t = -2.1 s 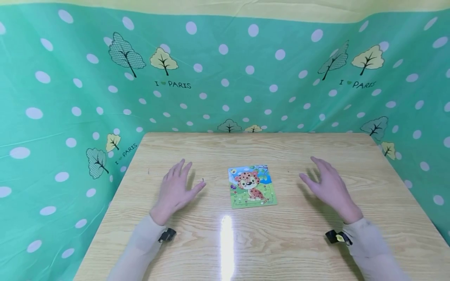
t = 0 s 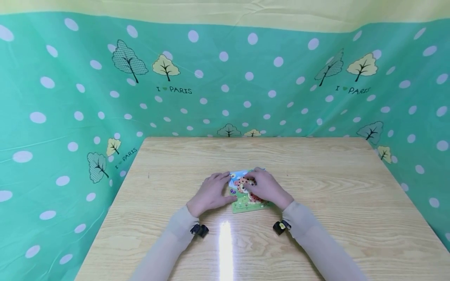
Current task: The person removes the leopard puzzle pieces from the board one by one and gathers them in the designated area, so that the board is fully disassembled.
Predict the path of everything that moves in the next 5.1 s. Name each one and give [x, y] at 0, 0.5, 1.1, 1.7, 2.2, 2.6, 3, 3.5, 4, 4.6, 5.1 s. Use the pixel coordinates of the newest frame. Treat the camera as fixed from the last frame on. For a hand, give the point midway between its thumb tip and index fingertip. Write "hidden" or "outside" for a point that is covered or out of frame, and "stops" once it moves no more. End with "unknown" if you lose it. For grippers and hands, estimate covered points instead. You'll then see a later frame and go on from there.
puzzle corner piece with sun and leopard ear: [237, 180] [237, 179] [235, 179] [237, 180] [237, 177] [237, 177] [236, 178] [236, 178] [238, 178] [246, 177] [253, 177]
right hand: [241, 181] [233, 180] [233, 185] [230, 182] [230, 182] [232, 179] [234, 177] [237, 174] [241, 174] [249, 173] [255, 171]

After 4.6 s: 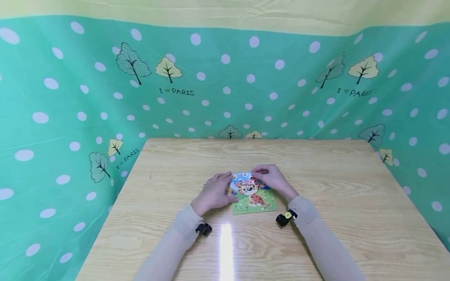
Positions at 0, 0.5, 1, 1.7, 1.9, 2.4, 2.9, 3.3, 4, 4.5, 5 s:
puzzle corner piece with sun and leopard ear: [247, 179] [254, 178] [263, 178] [281, 175] [286, 174] [299, 173] [307, 172] stops
right hand: [250, 174] [256, 173] [266, 172] [285, 170] [290, 169] [304, 167] [311, 167] [313, 165] [314, 163] [302, 163] [293, 165]

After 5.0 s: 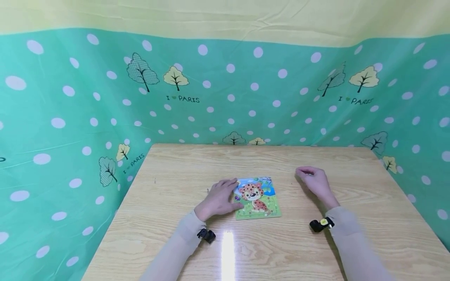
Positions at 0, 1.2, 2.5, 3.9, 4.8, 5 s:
right hand: [296, 171] [250, 183] [242, 189] [247, 187] [251, 184] [254, 182]

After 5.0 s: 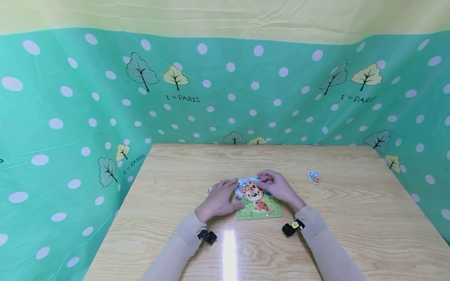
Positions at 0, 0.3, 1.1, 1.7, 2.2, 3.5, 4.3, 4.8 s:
puzzle piece with spotted leopard forehead: [252, 184] [252, 184] [258, 184] [264, 181] [274, 180] [302, 173] [320, 172] [330, 174]
right hand: [255, 182] [257, 183] [265, 183] [271, 183] [281, 181] [311, 172] [330, 171] [341, 172]

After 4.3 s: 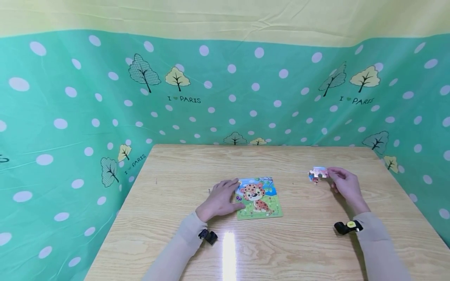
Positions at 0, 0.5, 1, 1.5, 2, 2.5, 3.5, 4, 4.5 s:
puzzle piece with spotted leopard forehead: [319, 173] [329, 174] [329, 177] stops
right hand: [329, 171] [340, 172] [342, 175] [342, 175] [337, 172] [317, 171] [285, 174] [268, 178] [260, 183]

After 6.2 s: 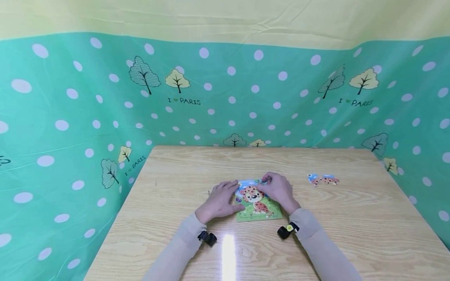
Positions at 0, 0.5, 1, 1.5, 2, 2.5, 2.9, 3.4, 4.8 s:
puzzle corner piece with blue sky and foliage: [263, 183] [263, 183] [265, 184] [267, 185] [268, 186] [267, 183] [269, 182] [276, 181] [301, 178]
right hand: [258, 185] [257, 183] [259, 184] [262, 188] [264, 189] [264, 185] [268, 184] [274, 183] [300, 179]

